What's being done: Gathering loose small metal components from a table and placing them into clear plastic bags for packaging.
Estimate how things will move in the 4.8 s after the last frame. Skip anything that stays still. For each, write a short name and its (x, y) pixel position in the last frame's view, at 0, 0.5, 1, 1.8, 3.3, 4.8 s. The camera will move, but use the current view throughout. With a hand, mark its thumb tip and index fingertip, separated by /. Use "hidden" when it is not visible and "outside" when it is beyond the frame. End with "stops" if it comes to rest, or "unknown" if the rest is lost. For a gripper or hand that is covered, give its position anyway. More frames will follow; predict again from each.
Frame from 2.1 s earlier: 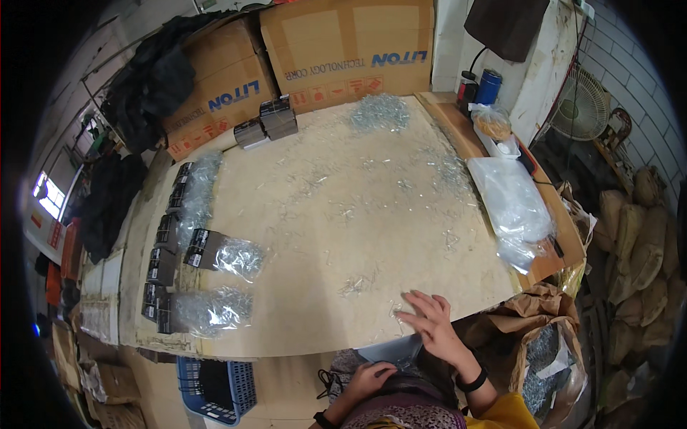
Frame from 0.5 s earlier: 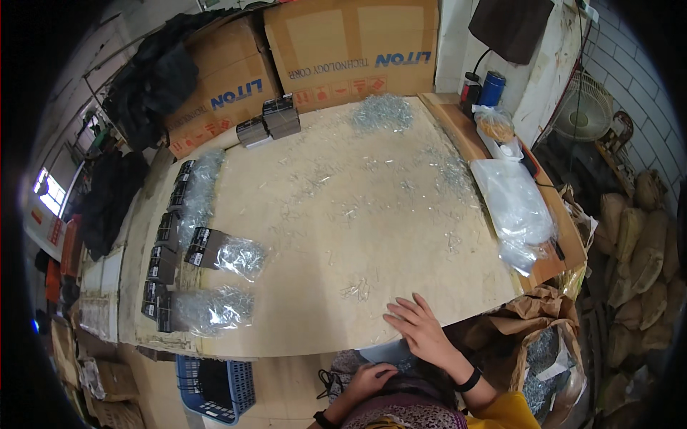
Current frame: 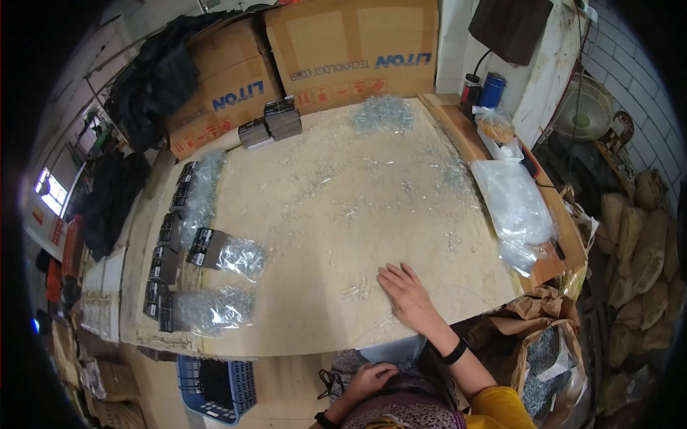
small bunch of loose metal pins: (359, 290) (359, 290) (366, 296) (397, 319) (390, 319) (387, 334)
right hand: (403, 297)/(383, 279) (379, 344)/(372, 331) (370, 315)/(367, 298) (423, 335)/(400, 327) (428, 309)/(434, 284) (399, 351)/(383, 331)

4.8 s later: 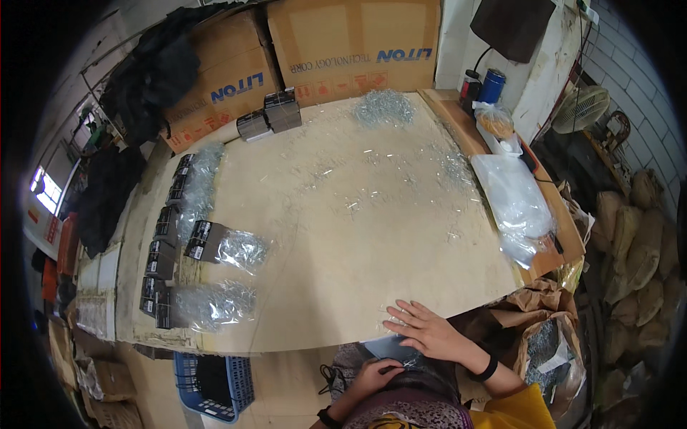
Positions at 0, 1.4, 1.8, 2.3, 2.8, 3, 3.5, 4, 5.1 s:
small clear plastic bag: (409, 364) (405, 370) (413, 369) (402, 367) (408, 368) (408, 370) (396, 362) (396, 355) (358, 356)
left hand: (402, 369)/(401, 364) (399, 377)/(400, 373) (402, 375)/(405, 368) (381, 369)/(371, 351) (397, 379)/(399, 375) (399, 378)/(403, 368) (399, 370)/(403, 351) (400, 360)/(404, 345) (373, 372)/(372, 361)
right hand: (403, 343)/(387, 323) (418, 374)/(405, 372) (428, 377)/(414, 373) (420, 366)/(421, 351) (417, 376)/(415, 372) (421, 375)/(418, 370) (414, 363)/(414, 343) (409, 348)/(406, 346) (358, 373)/(351, 372)

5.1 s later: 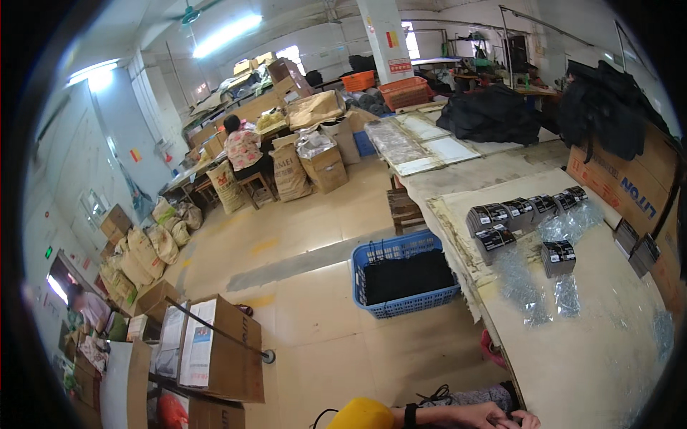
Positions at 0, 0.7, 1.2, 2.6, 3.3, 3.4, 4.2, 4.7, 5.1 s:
small clear plastic bag: (513, 421) outside outside outside (532, 428) (541, 413) hidden hidden hidden
left hand: outside outside (516, 423)/(529, 415) outside (529, 420)/(535, 416) (538, 401)/(541, 397) (527, 312)/(538, 290) (533, 367)/(543, 352) (538, 369)/(548, 352)
right hand: (502, 427)/(503, 421) outside outside outside (543, 428)/(548, 425) outside/(569, 421) (581, 337)/(596, 322) (624, 328)/(633, 321) (637, 346)/(646, 338)

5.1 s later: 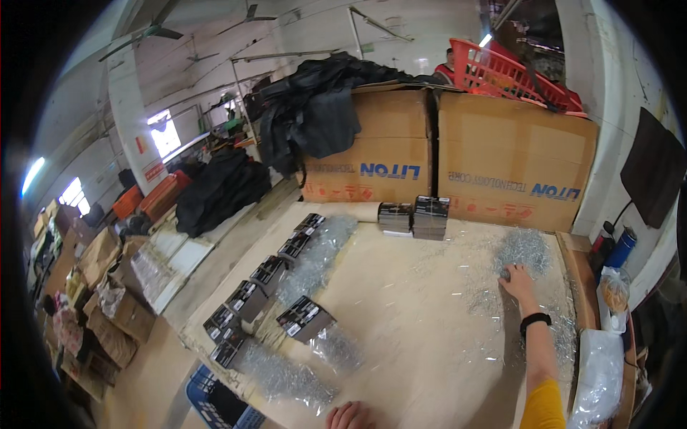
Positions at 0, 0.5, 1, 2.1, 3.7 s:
tangled heap of metal pins: (522, 255) (488, 320) (498, 343) (509, 321) (498, 320)
stack of filled clear bags: (336, 349) (336, 349) (336, 349) (336, 349) (344, 336)
left hand: (372, 425)/(366, 409) (400, 417)/(399, 387) (473, 359)/(471, 332) (459, 331)/(451, 302) (334, 337)/(323, 332)
right hand: (501, 282)/(507, 266) (490, 325)/(497, 307) (515, 356)/(523, 330) (547, 331)/(553, 303) (357, 354)/(349, 318)

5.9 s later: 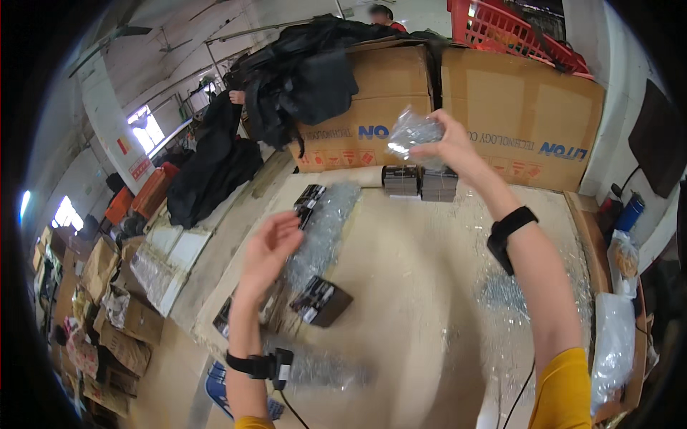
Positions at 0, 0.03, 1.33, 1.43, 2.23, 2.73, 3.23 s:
stack of filled clear bags: (414, 135) (407, 136) (356, 196) (353, 196) (350, 195) (343, 195) (343, 195)
left hand: (299, 236)/(295, 215) (309, 233)/(305, 214) (347, 205)/(344, 199) (346, 206)/(343, 199) (347, 194)/(345, 182) (354, 229)/(356, 212) (396, 238)/(384, 223)
right hand: (417, 154)/(424, 125) (410, 156)/(418, 129) (365, 200)/(368, 183) (362, 201)/(363, 183) (357, 205)/(358, 187) (393, 249)/(390, 233) (534, 325)/(545, 291)

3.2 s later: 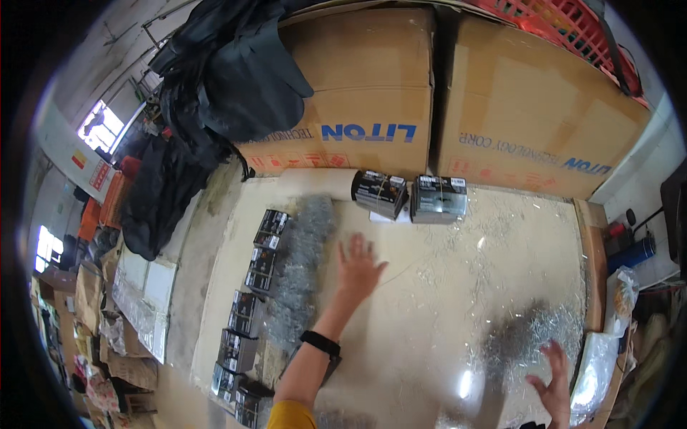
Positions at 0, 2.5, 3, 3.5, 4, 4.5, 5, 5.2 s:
tangled heap of metal pins: (534, 335) hidden hidden (557, 316) (564, 352) (523, 344) (496, 351) (523, 351)

